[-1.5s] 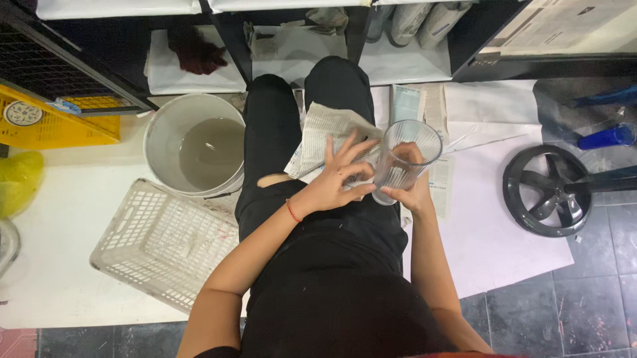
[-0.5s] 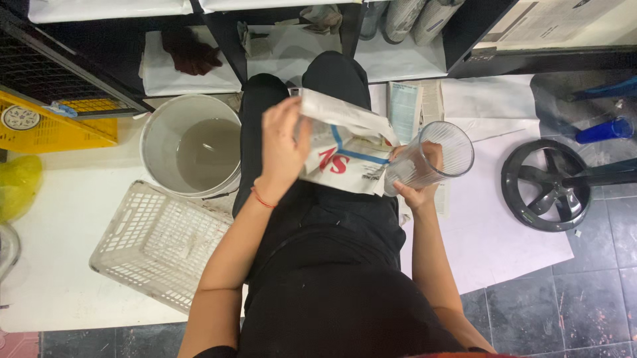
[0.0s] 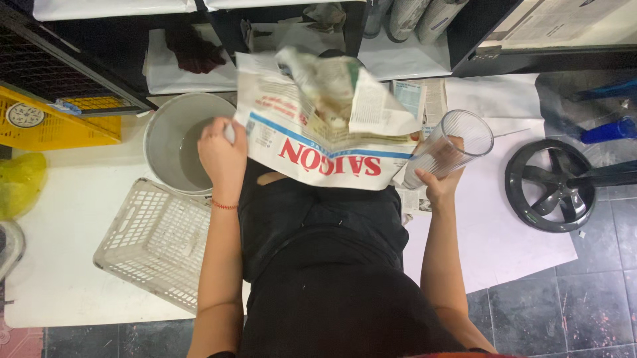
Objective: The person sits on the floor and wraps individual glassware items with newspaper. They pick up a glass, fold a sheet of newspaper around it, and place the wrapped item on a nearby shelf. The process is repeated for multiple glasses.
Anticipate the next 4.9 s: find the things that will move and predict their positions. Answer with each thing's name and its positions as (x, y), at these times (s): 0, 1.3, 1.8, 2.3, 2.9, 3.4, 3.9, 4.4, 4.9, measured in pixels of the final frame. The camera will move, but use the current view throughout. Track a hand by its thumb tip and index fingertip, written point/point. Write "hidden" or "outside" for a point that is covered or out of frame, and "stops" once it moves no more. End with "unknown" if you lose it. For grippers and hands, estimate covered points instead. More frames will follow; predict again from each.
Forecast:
clear ribbed drinking glass: (447, 150) (399, 145) (410, 140) (401, 139) (403, 123) (390, 105) (399, 112) hidden hidden
Sài Gòn newspaper sheet: (323, 124) (304, 128) (309, 130) (316, 132) (329, 139) (319, 133) (323, 122) (318, 112) (324, 128)
left hand: (235, 121)/(230, 124) (388, 168)/(389, 126) (376, 120)/(400, 87) (370, 92)/(392, 56) (383, 136)/(423, 105) (360, 119)/(375, 89) (362, 108)/(393, 86) (364, 103)/(403, 98) (366, 127)/(381, 120)
right hand: (416, 170)/(441, 141) (385, 159)/(398, 143) (403, 146)/(401, 140) (391, 146)/(394, 136) (384, 147)/(405, 113) (374, 125)/(394, 85) (388, 136)/(412, 106) (394, 133)/(401, 112) (387, 152)/(399, 132)

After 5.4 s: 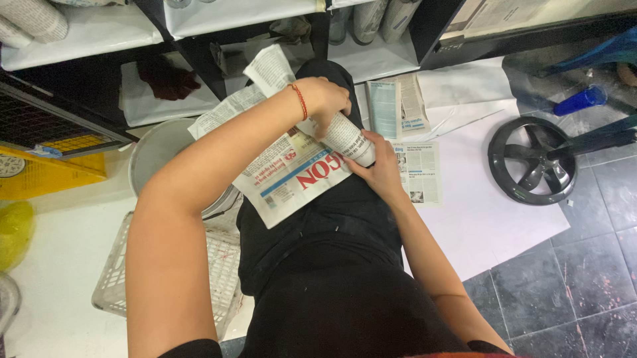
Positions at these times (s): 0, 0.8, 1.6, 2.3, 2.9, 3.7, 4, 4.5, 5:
Sài Gòn newspaper sheet: (287, 144) (301, 103) (302, 104) (319, 92) (321, 95) (324, 88) (320, 98) (286, 141) (288, 130)
left hand: (311, 140)/(344, 113) (348, 121)/(370, 118) (332, 133)/(357, 125) (349, 124)/(386, 116) (307, 130)/(287, 112) (307, 127)/(313, 121) (318, 142)/(307, 114) (313, 191)/(308, 161) (326, 184)/(312, 159)
right hand: (346, 160)/(365, 133) (352, 159)/(370, 137) (348, 162)/(364, 143) (343, 162)/(367, 134) (339, 162)/(362, 135) (341, 164)/(367, 137) (349, 173)/(353, 145) (378, 185)/(346, 167) (357, 170)/(341, 163)

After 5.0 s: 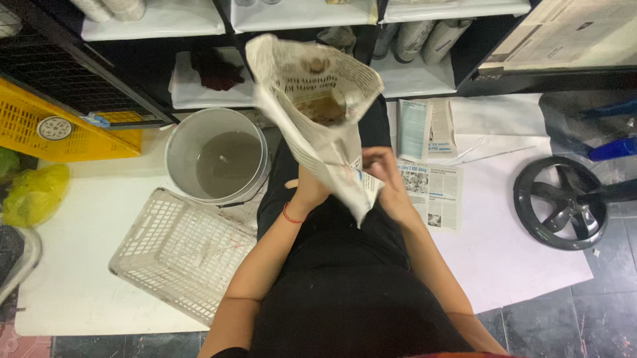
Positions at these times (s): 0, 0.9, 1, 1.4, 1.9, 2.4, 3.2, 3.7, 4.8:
Sài Gòn newspaper sheet: (320, 121) (329, 147) (334, 155) (367, 223) (385, 219) (385, 220) (374, 197) (370, 215) (363, 179)
left hand: (349, 177)/(339, 152) (358, 209)/(352, 178) (355, 215)/(350, 184) (362, 211)/(347, 166) (355, 183)/(326, 164) (355, 180)/(327, 161) (348, 165)/(315, 154) (352, 177)/(319, 162) (360, 178)/(329, 160)
right hand: (382, 164)/(367, 157) (365, 157)/(369, 138) (364, 159)/(370, 137) (377, 184)/(408, 155) (389, 213)/(391, 171) (455, 223)/(424, 199) (442, 163)/(435, 143) (403, 224)/(392, 177) (367, 187)/(369, 173)

